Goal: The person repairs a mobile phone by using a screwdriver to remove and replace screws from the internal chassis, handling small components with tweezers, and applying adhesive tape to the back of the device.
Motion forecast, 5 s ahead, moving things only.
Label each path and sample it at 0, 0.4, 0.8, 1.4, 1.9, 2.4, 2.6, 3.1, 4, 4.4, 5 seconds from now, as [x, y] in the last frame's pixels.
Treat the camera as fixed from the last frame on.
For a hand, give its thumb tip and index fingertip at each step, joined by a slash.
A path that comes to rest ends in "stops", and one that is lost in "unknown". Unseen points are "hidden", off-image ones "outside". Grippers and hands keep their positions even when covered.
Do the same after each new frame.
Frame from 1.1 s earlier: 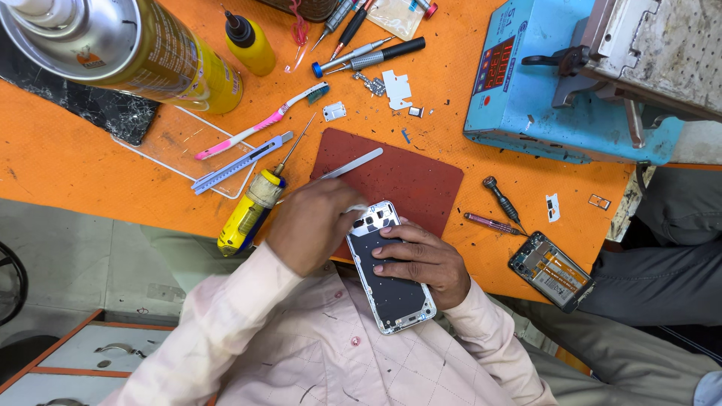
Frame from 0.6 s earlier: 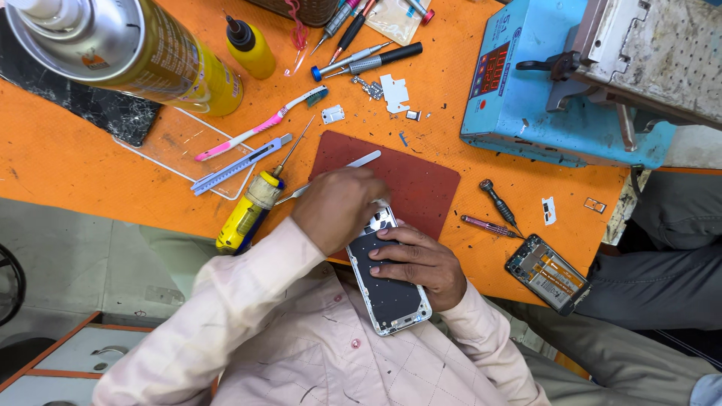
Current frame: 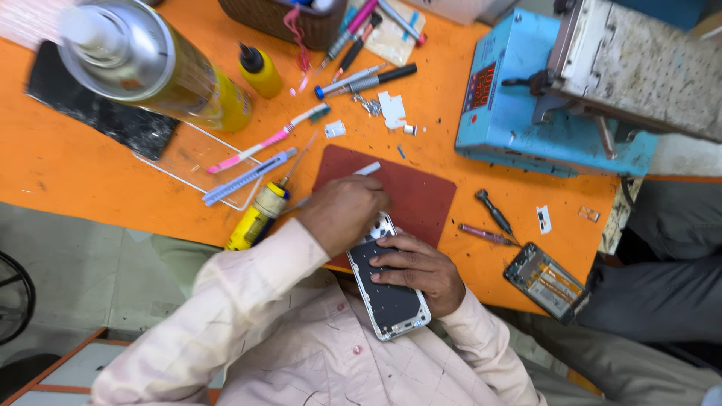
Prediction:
white and black phone chassis: [386, 277] [378, 278] [378, 262] [385, 267] [390, 260] [390, 258] [392, 257] [391, 257] [407, 230] stops
small white cleaning wipe: [378, 207] [377, 205] [376, 202] [321, 208] [388, 189] [391, 189] [388, 184] [374, 191] [361, 230] [397, 200] [396, 201]
left hand: [371, 220]/[377, 215] [366, 207]/[364, 205] [369, 209]/[377, 206] [316, 209]/[318, 205] [386, 195]/[387, 190] [388, 199]/[393, 192] [382, 194]/[376, 188] [365, 204]/[362, 197] [357, 234]/[359, 226] [390, 198]/[388, 198] [390, 207]/[391, 202]
right hand: [388, 293]/[378, 277] [379, 291]/[368, 273] [380, 277]/[371, 262] [389, 283]/[377, 268] [392, 272]/[378, 258] [393, 270]/[379, 256] [393, 269]/[380, 255] [392, 269]/[380, 255] [394, 250]/[383, 236] stops

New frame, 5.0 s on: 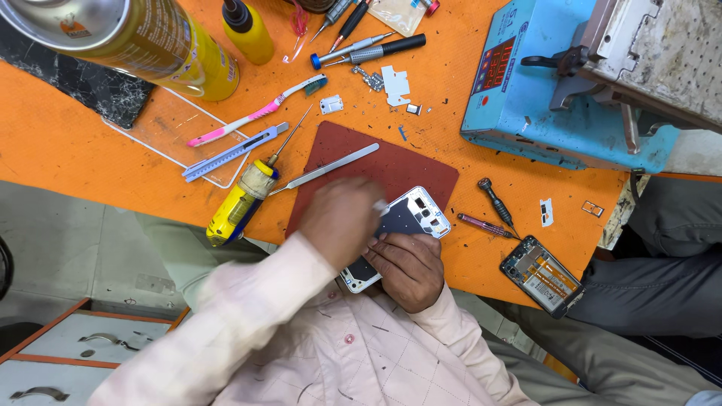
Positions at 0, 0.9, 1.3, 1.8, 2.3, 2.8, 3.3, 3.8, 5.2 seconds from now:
small white cleaning wipe: [381, 206] [418, 187] [328, 236] [350, 230] [387, 204] [377, 214] [409, 187] [390, 200] [395, 203]
left hand: [375, 213]/[376, 207] [401, 192]/[401, 186] [319, 241]/[333, 230] [349, 232]/[353, 224] [379, 206]/[376, 203] [376, 210]/[376, 206] [399, 193]/[397, 188] [393, 196]/[390, 194] [385, 203]/[383, 201]

